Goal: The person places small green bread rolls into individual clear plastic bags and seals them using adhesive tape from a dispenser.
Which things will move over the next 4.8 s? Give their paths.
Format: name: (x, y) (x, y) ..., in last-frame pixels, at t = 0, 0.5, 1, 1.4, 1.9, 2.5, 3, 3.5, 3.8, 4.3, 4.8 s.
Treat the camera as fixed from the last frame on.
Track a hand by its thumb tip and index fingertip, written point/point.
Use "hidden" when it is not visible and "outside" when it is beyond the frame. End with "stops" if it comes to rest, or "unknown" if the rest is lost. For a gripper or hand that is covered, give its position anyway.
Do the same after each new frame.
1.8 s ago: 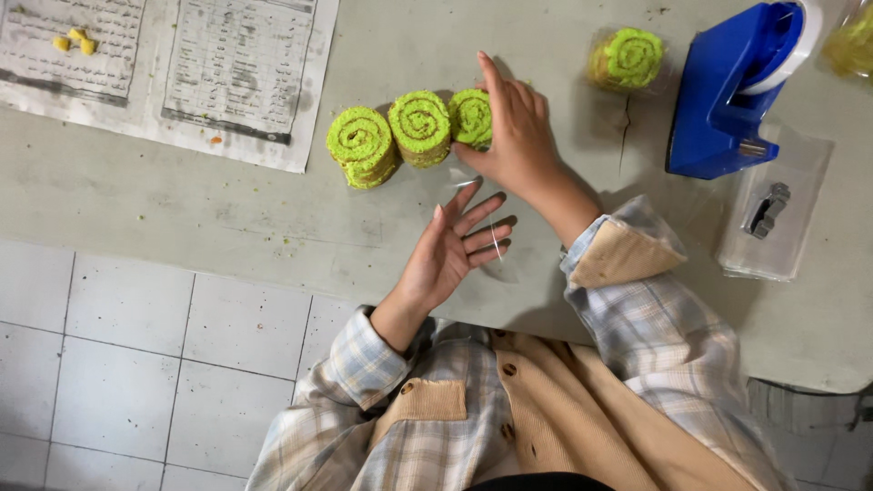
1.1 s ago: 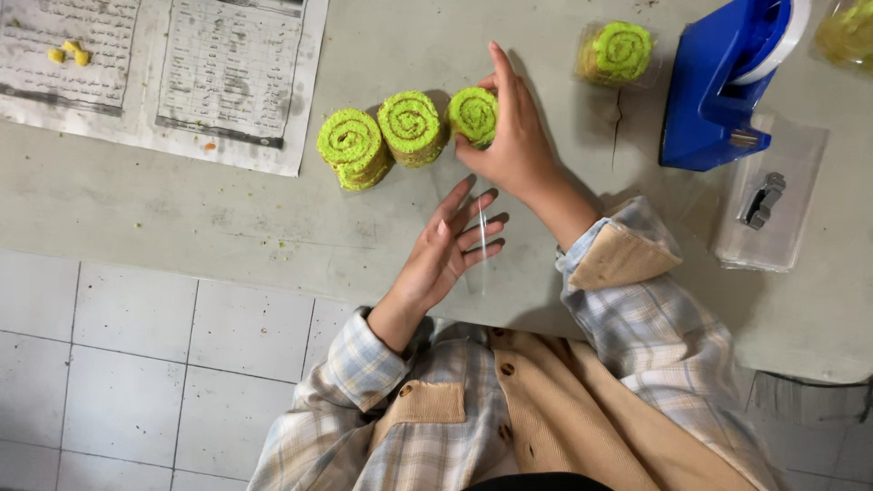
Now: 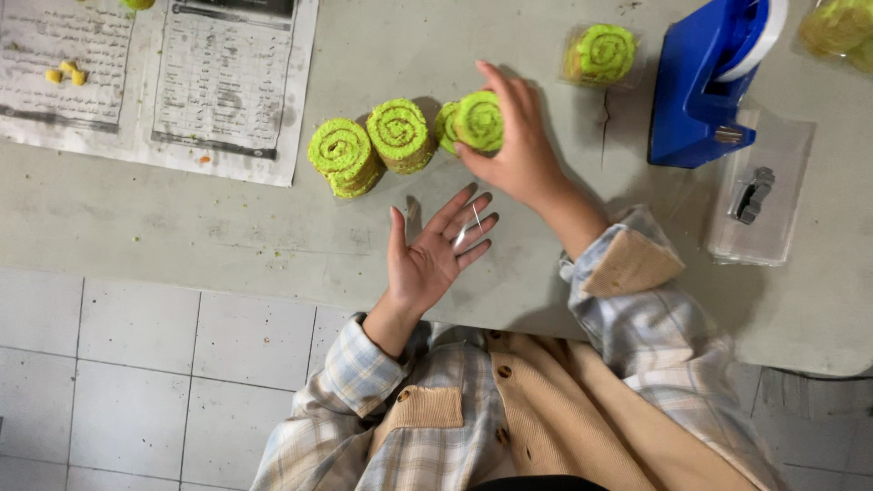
green spiral bread roll slice: (480, 120) (643, 145) (589, 168) (580, 172) (577, 172) (572, 176) (569, 172) (548, 141) (558, 152) (572, 170) (569, 173)
clear plastic wrapper: (457, 235) (555, 193) (566, 190) (570, 192) (576, 194) (571, 200) (572, 195) (556, 166) (568, 156) (582, 168) (583, 173)
left hand: (394, 208)/(470, 192) (506, 132)/(588, 155) (524, 123)/(596, 147) (527, 126)/(593, 155) (524, 118)/(591, 151) (522, 116)/(590, 145) (520, 111)/(592, 139) (488, 91)/(567, 103) (503, 100)/(578, 113) (543, 134)/(587, 139) (518, 110)/(586, 135)
right hand: (457, 142)/(483, 66) (606, 164)/(693, 86) (559, 180)/(615, 117) (546, 190)/(610, 119) (559, 199)/(609, 122) (559, 198)/(605, 127) (559, 216)/(610, 124) (581, 193)/(593, 143) (594, 179)/(600, 178) (599, 178)/(612, 149) (557, 202)/(605, 129)

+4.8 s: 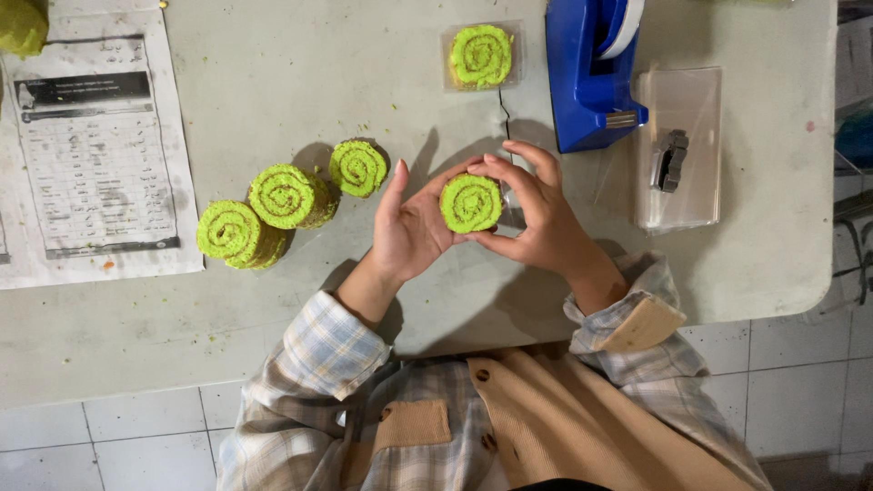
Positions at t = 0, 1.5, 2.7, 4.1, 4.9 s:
green spiral bread roll slice: (471, 203) (462, 193) (488, 205) (473, 196) (460, 185)
clear plastic wrapper: (480, 205) (468, 185) (488, 203) (473, 192) (460, 184)
left hand: (394, 161)/(479, 159) (463, 200)/(461, 147) (458, 197)/(475, 169) (466, 190)/(463, 171) (451, 178)/(448, 165)
right hand: (465, 238)/(486, 160) (482, 202)/(515, 141) (493, 221)/(506, 142) (492, 198)/(492, 155) (503, 179)/(509, 166)

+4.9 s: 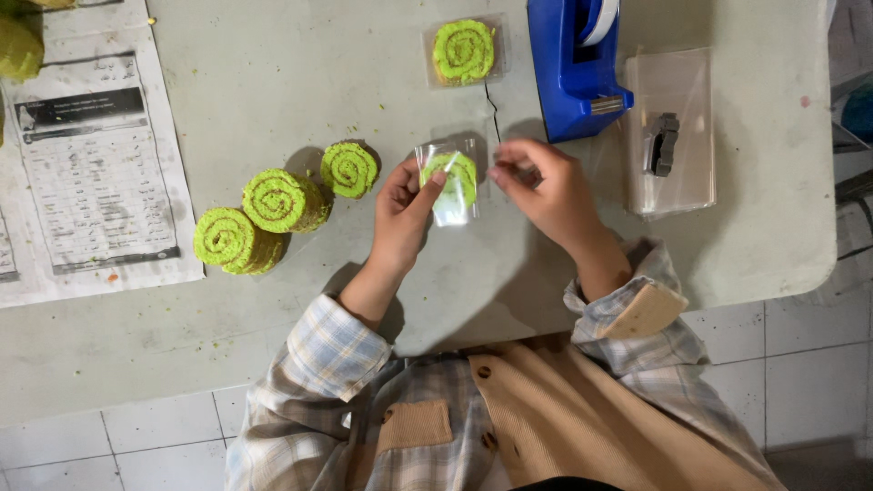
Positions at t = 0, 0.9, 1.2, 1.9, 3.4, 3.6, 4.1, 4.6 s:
green spiral bread roll slice: (449, 181) (456, 187) (456, 187) (456, 190) (457, 188) (458, 188) (461, 188) (475, 204)
clear plastic wrapper: (449, 180) (454, 188) (454, 190) (455, 191) (458, 183) (458, 184) (462, 184) (475, 199)
small piece of clear tape: hidden hidden (605, 94) (614, 116) (466, 189) (467, 189) (467, 189) hidden
left hand: (439, 174)/(436, 162) (447, 177)/(443, 167) (450, 180)/(446, 168) (450, 183)/(446, 171) (454, 181)/(447, 166) (454, 181)/(448, 165) (459, 188)/(451, 169) (474, 201)/(466, 176)
right hand: (491, 173)/(496, 159) (620, 84)/(627, 83) (614, 84)/(617, 87) (614, 121)/(617, 123) (477, 198)/(475, 189) (476, 197)/(475, 190) (474, 194)/(480, 186) (497, 171)/(528, 136)

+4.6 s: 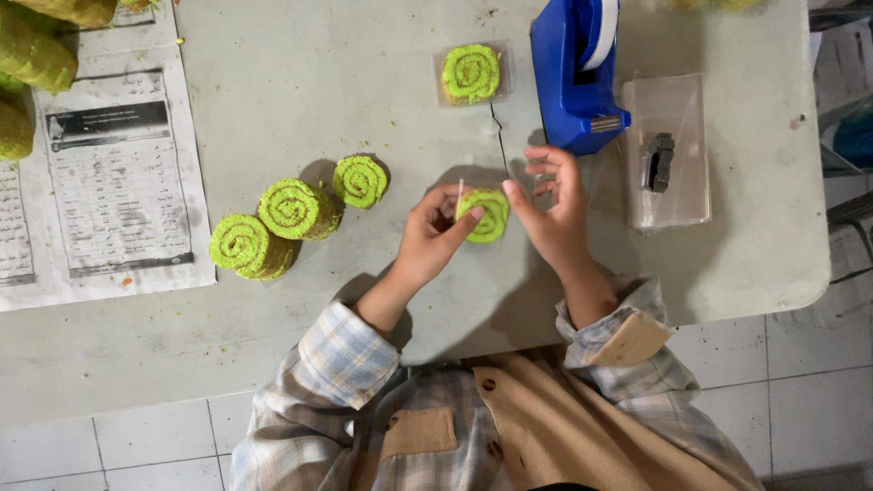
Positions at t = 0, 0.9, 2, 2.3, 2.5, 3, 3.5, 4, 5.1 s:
green spiral bread roll slice: (483, 215) (474, 74) (470, 67) stops
clear plastic wrapper: (483, 211) (476, 74) (471, 68) stops
clear plastic wrapper: hidden hidden hidden hidden hidden (677, 149) (672, 153) (654, 166) (451, 169)
left hand: (482, 212)/(475, 189) (431, 181)/(438, 162) (430, 182)/(442, 170) (427, 182)/(444, 174) (429, 183)/(445, 178) (429, 184)/(447, 180) (432, 185)/(450, 181) (433, 186)/(450, 182) (436, 201)/(463, 171)
right hand: (505, 184)/(535, 152) (492, 92)/(525, 79) (478, 110)/(485, 112) (510, 169)/(518, 169) (590, 189)/(620, 176) (625, 188)/(640, 169) (616, 188)/(650, 173) (648, 177)/(652, 175) (465, 245)/(464, 235)

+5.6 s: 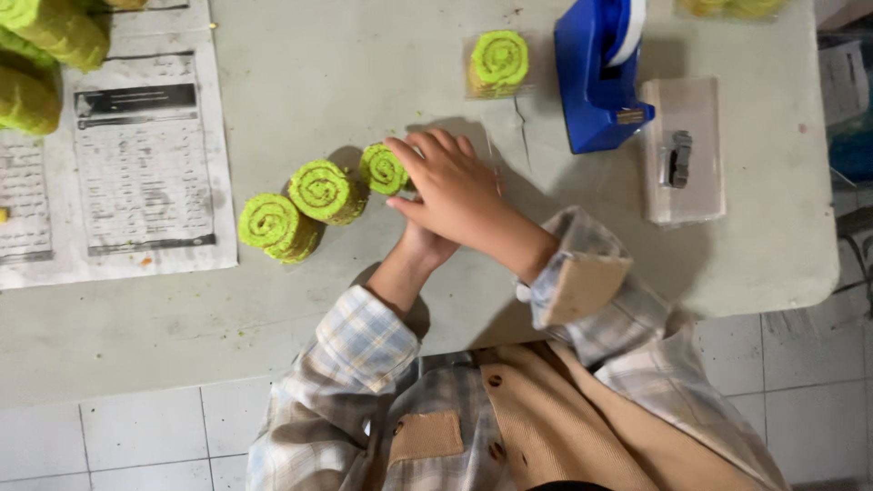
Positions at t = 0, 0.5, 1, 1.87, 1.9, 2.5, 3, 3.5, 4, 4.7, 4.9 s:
green spiral bread roll slice: (385, 168) (376, 167) (366, 148) (475, 176) (479, 178) (489, 180) (491, 180) (490, 181) (485, 178) (482, 186) (476, 183)
clear plastic wrapper: (467, 150) (456, 149) (460, 161) (490, 212) (494, 211) (493, 216) (494, 219) (491, 219) (487, 214) (485, 211) (483, 206)
left hand: (436, 187)/(460, 157) (368, 202)/(403, 180) (406, 165)/(456, 150) (416, 157)/(497, 161) (418, 156)/(499, 162) (439, 165)/(504, 161) (436, 165)/(502, 159) (435, 165)/(501, 160) (429, 166)/(493, 157) stops
right hand: (393, 203)/(385, 144) (383, 195)/(367, 131) (374, 174)/(351, 107) (470, 233)/(475, 134) (473, 234)/(477, 136) (481, 213)/(489, 140) (477, 204)/(491, 137) (477, 204)/(489, 137) (486, 215)/(494, 136) (479, 212)/(491, 138) (482, 232)/(501, 131)

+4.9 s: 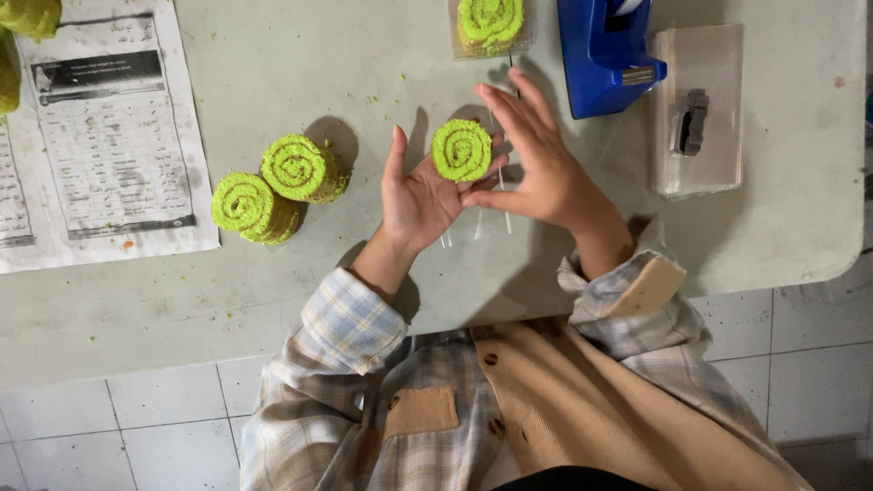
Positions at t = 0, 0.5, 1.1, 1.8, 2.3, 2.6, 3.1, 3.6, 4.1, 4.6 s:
green spiral bread roll slice: (461, 150) (434, 136) (463, 152) (468, 152) (465, 158) (444, 145) (463, 157) (452, 153) (467, 154) (497, 154)
clear plastic wrapper: (469, 175) (445, 146) (466, 152) (480, 170) (475, 172) (456, 158) (466, 153) (449, 139) (458, 135) (498, 158)
left hand: (400, 130)/(476, 119) (362, 129)/(450, 104) (430, 177)/(475, 120) (394, 138)/(481, 123) (379, 131)/(477, 120) (362, 130)/(455, 103) (445, 180)/(473, 118) (455, 166)/(458, 113) (471, 173)/(455, 113) (448, 170)/(464, 122)
right hand: (465, 205)/(483, 90) (521, 162)/(483, 170) (494, 154)/(504, 156) (465, 191)/(486, 108) (464, 206)/(491, 105) (512, 186)/(489, 179) (491, 161)/(504, 160) (481, 162)/(511, 110) (482, 159)/(477, 139) (512, 147)/(507, 128)

